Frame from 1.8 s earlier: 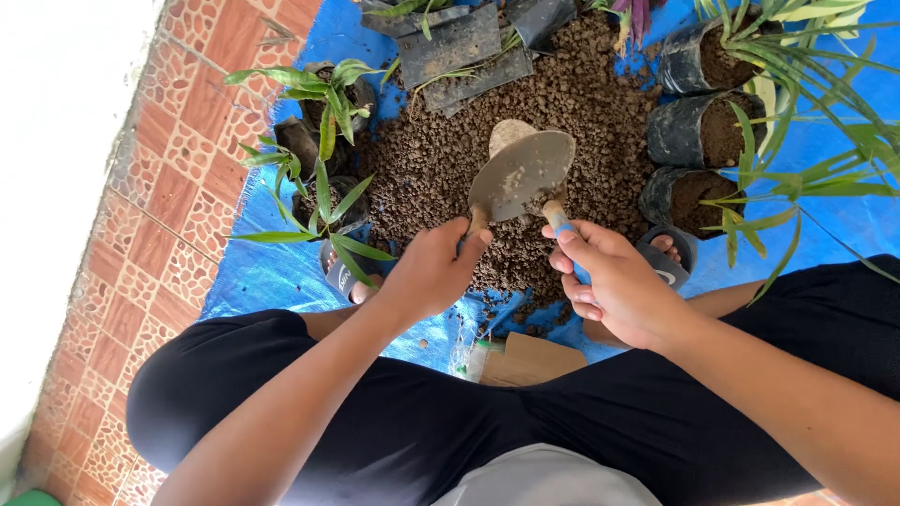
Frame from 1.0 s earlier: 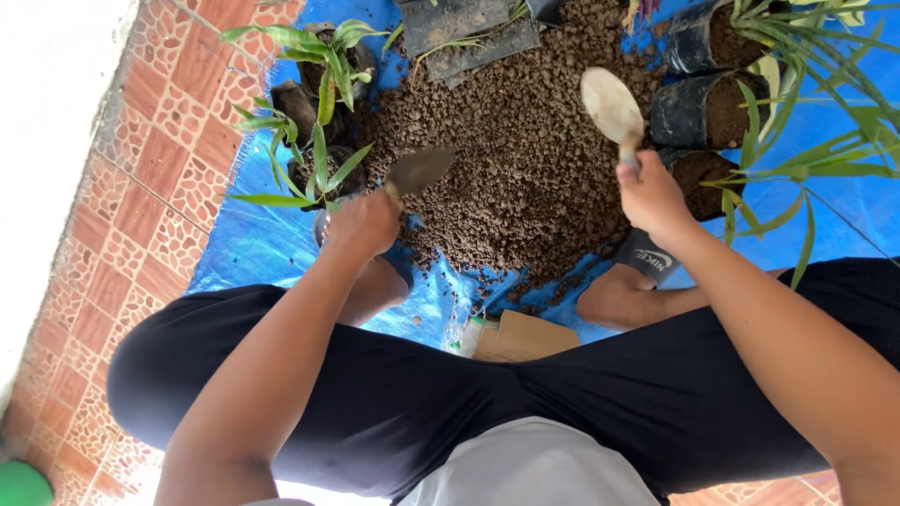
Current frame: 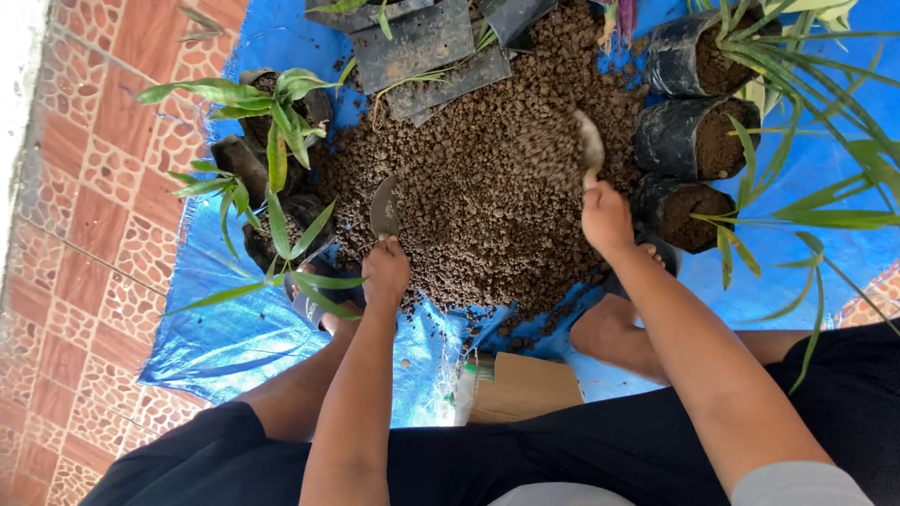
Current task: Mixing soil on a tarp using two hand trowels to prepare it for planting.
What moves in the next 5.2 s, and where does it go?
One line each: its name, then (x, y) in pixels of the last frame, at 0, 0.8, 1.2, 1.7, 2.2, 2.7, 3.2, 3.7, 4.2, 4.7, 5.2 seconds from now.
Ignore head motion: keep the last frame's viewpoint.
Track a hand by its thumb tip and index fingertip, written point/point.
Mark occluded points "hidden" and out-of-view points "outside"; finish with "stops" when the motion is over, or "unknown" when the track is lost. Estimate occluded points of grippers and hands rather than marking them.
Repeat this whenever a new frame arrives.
dark-bladed hand trowel: (384, 215) (395, 210) (401, 208) (427, 213) (459, 222) (441, 173) (372, 194) (391, 196) (391, 188) (411, 185) (435, 188)
pale-bladed trowel with blue handle: (591, 146) (506, 190) (591, 186) (545, 209) (510, 223) (519, 173) (597, 167) (571, 80) (522, 152) (502, 184) (513, 153)
pile of crumbly brown soil: (485, 190) (475, 190) (486, 181) (489, 180) (487, 179) (493, 179) (486, 183) (486, 183) (473, 182) (482, 170) (478, 175)
left hand: (387, 240)/(389, 251) (410, 237)/(403, 242) (414, 232)/(405, 236) (441, 235)/(434, 238) (464, 235)/(459, 242) (443, 219)/(436, 225) (375, 225)/(378, 229) (396, 223)/(398, 232) (403, 216)/(405, 224) (424, 215)/(416, 219) (441, 221)/(426, 219)
right hand: (598, 188)/(588, 193) (521, 233)/(533, 228) (587, 229)/(582, 234) (541, 243)/(540, 241) (512, 239)/(507, 240) (528, 222)/(536, 221) (593, 209)/(581, 212) (590, 124)/(582, 143) (531, 176)/(538, 181) (510, 230)/(523, 221) (522, 213)/(529, 202)

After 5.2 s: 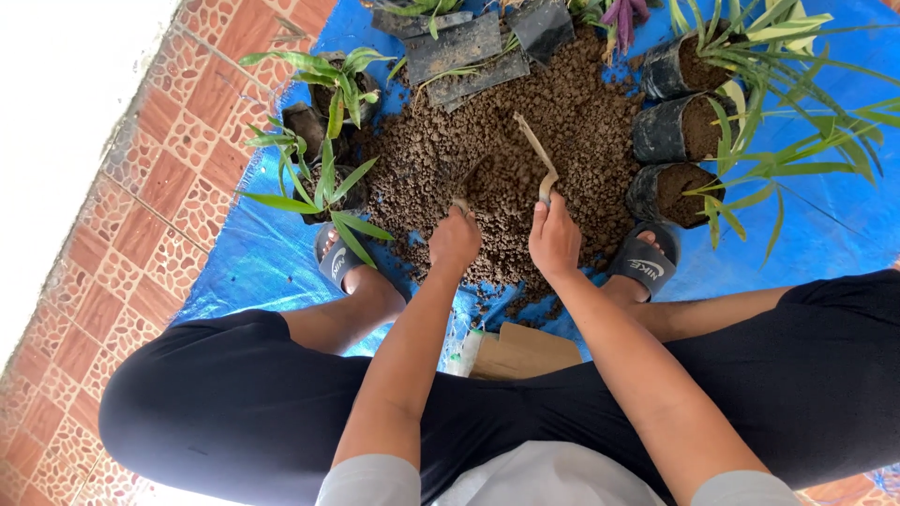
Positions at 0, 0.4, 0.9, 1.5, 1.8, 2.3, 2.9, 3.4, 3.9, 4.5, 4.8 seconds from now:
dark-bladed hand trowel: (464, 186) (450, 156) (449, 189) (420, 211) (437, 222) (468, 218) (460, 176) (436, 171) (462, 203) (448, 187) (445, 196)
pale-bladed trowel with blue handle: (539, 150) (521, 188) (517, 196) (563, 204) (547, 219) (526, 234) (537, 178) (539, 164) (551, 160) (573, 172) (554, 197)
pile of crumbly brown soil: (506, 169) (508, 175) (504, 176) (502, 186) (503, 189) (504, 178) (509, 181) (506, 180) (506, 185) stops
left hand: (467, 214)/(453, 215) (454, 199)/(446, 202) (445, 227)/(434, 227) (425, 237)/(425, 253) (450, 245)/(454, 264) (485, 244)/(476, 243) (461, 207)/(451, 214) (448, 191)/(442, 198) (459, 234)/(445, 238) (445, 215)/(442, 231) (443, 220)/(439, 231)
right hand: (543, 202)/(549, 198) (535, 225)/(537, 228) (530, 236)/(533, 241) (561, 237)/(556, 246) (544, 247)/(545, 253) (526, 241)/(530, 250) (535, 217)/(534, 227) (538, 211)/(541, 215) (549, 213)/(546, 211) (572, 215)/(562, 229) (554, 234)/(546, 242)

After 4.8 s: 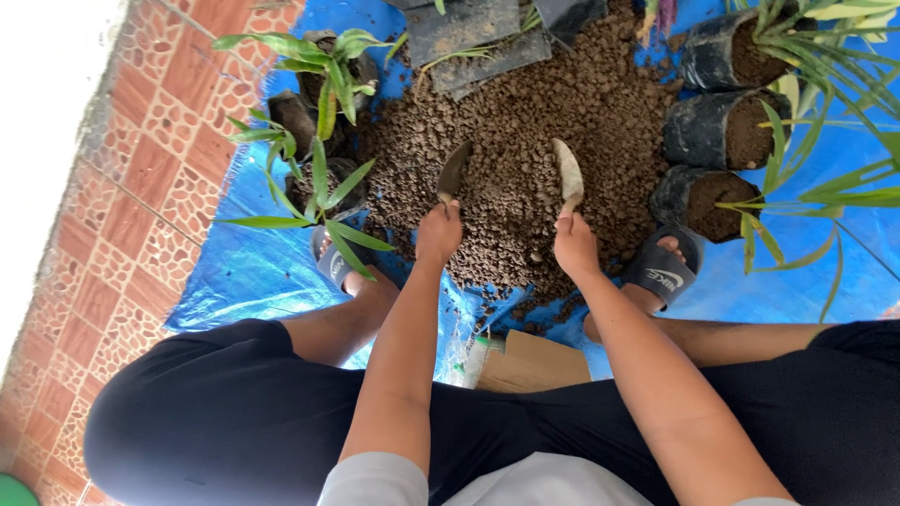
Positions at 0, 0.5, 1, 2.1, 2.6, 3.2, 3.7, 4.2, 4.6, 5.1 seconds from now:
dark-bladed hand trowel: (451, 174) (400, 178) (414, 178) (416, 184) (419, 180) (437, 130) (468, 198) (429, 174) (425, 190) (425, 189)
pale-bladed trowel with blue handle: (570, 176) (614, 163) (540, 186) (560, 212) (526, 218) (540, 161) (564, 132) (559, 158) (611, 121) (605, 84)
left hand: (450, 201)/(446, 211) (405, 206)/(403, 216) (419, 205)/(418, 217) (420, 213)/(420, 225) (426, 208)/(426, 218) (443, 175)/(435, 180) (463, 232)/(451, 232) (428, 203)/(425, 209) (426, 215)/(426, 226) (428, 215)/(431, 230)
right hand: (569, 216)/(560, 225) (613, 206)/(598, 214) (548, 215)/(551, 225) (557, 225)/(559, 227) (527, 226)/(524, 249) (546, 206)/(554, 200) (565, 191)/(567, 185) (570, 204)/(567, 210) (617, 157)/(605, 177) (608, 127)/(604, 146)

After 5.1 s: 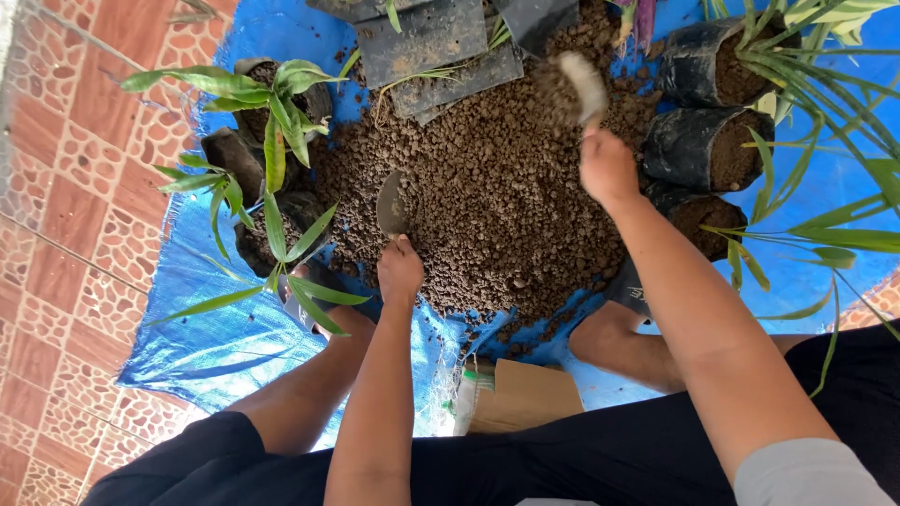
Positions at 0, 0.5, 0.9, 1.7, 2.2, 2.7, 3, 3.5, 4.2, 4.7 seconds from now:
dark-bladed hand trowel: (392, 208) (395, 204) (398, 197) (421, 161) (444, 206) (414, 153) (433, 180) (437, 194) (390, 208) (430, 221)
pale-bladed trowel with blue handle: (585, 90) (525, 195) (502, 201) (535, 165) (509, 211) (503, 208) (509, 181) (484, 178) (575, 212) (538, 214)
pile of crumbly brown soil: (481, 194) (483, 197) (487, 187) (497, 195) (495, 176) (488, 191) (485, 192) (489, 189) (485, 200) (491, 186)
left hand: (398, 238)/(402, 250) (407, 228)/(410, 239) (411, 224)/(411, 232) (429, 214)/(422, 208) (438, 246)/(424, 240) (425, 205)/(413, 201) (436, 221)/(425, 224) (436, 232)/(425, 236) (397, 234)/(402, 240) (440, 232)/(442, 245)
right hand: (589, 139)/(584, 157) (529, 210)/(532, 209) (521, 224)/(527, 213) (545, 222)/(539, 231) (522, 250)/(529, 247) (519, 248)/(524, 252) (514, 236)/(512, 229) (501, 231)/(507, 228) (560, 251)/(561, 248) (536, 245)/(545, 232)

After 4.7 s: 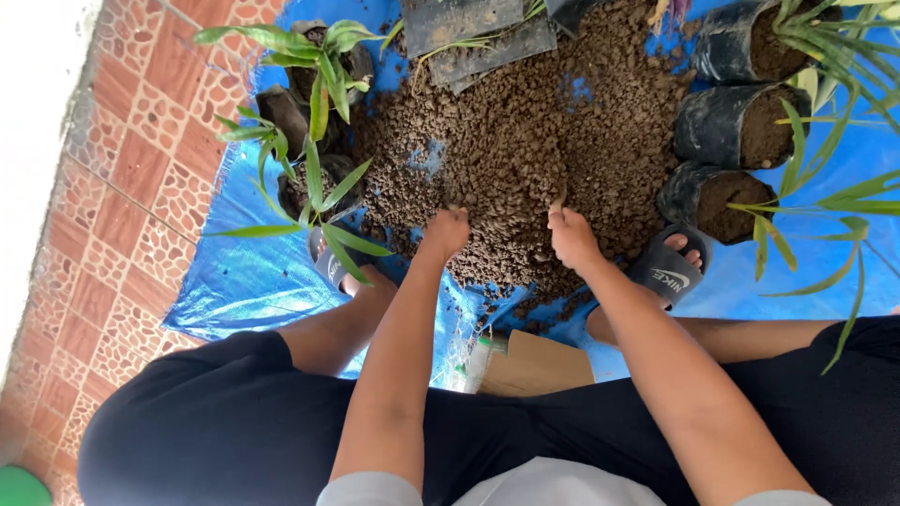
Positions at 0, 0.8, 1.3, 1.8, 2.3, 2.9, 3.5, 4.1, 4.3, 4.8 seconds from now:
dark-bladed hand trowel: (453, 198) (459, 165) (447, 106) (474, 175) (472, 160) (445, 142) (469, 180) (432, 102) (473, 173) (463, 182)
pale-bladed trowel with blue handle: (558, 190) (539, 143) (529, 162) (556, 140) (559, 145) (539, 141) (549, 145) (515, 178) (529, 168) (541, 184)
left hand: (461, 207)/(462, 223) (464, 196)/(450, 197) (456, 159)/(452, 159) (470, 211)/(465, 222) (475, 190)/(470, 205) (446, 183)/(450, 195) (466, 211)/(455, 221) (442, 155)/(450, 163) (476, 216)/(461, 216) (460, 213)/(452, 223)
right hand: (554, 217)/(564, 209) (544, 198)/(551, 197) (535, 210)/(543, 206) (556, 203)/(554, 199) (560, 203)/(551, 207) (546, 196)/(545, 198) (552, 203)/(547, 204) (525, 226)/(533, 225) (543, 212)/(543, 226) (548, 224)/(552, 237)

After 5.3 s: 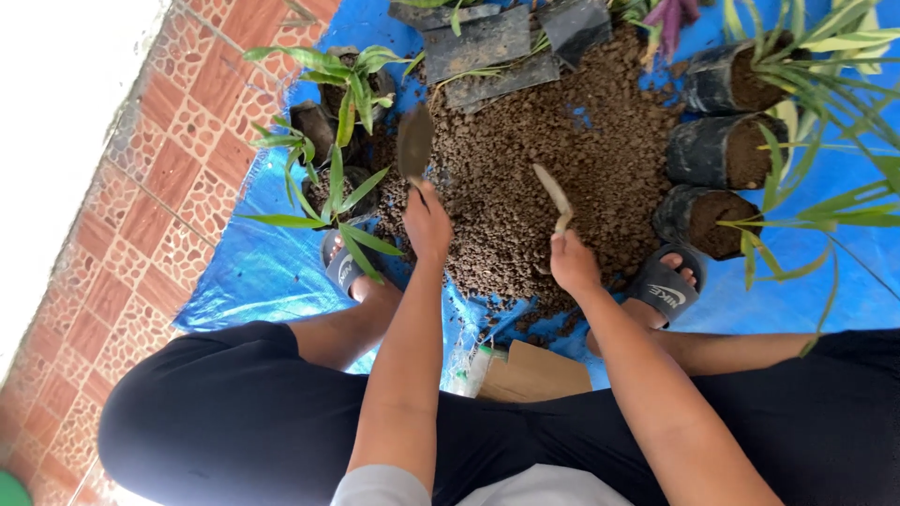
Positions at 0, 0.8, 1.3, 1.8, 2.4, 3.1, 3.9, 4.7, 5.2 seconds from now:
dark-bladed hand trowel: (413, 146) (388, 156) (455, 179) (474, 184) (459, 179) (494, 129) (461, 172) (460, 216) (457, 216)
pale-bladed trowel with blue handle: (554, 194) (555, 188) (559, 185) (577, 163) (541, 172) (556, 174) (587, 161) (584, 229) (587, 265)
thin bare-root seedling: (491, 70) (491, 70) (471, 79) (519, 104) stops
left hand: (426, 182)/(420, 190) (396, 181)/(405, 197) (463, 187)/(454, 194) (482, 204)/(470, 205) (460, 215)/(448, 218) (496, 172)/(492, 177) (459, 214)/(446, 215) (464, 247)/(461, 255) (461, 246)/(459, 254)
right hand: (560, 233)/(564, 238) (564, 227)/(555, 240) (566, 223)/(556, 236) (579, 214)/(568, 221) (543, 223)/(550, 226) (567, 225)/(565, 228) (580, 215)/(576, 219) (604, 266)/(600, 263) (608, 287)/(612, 293)

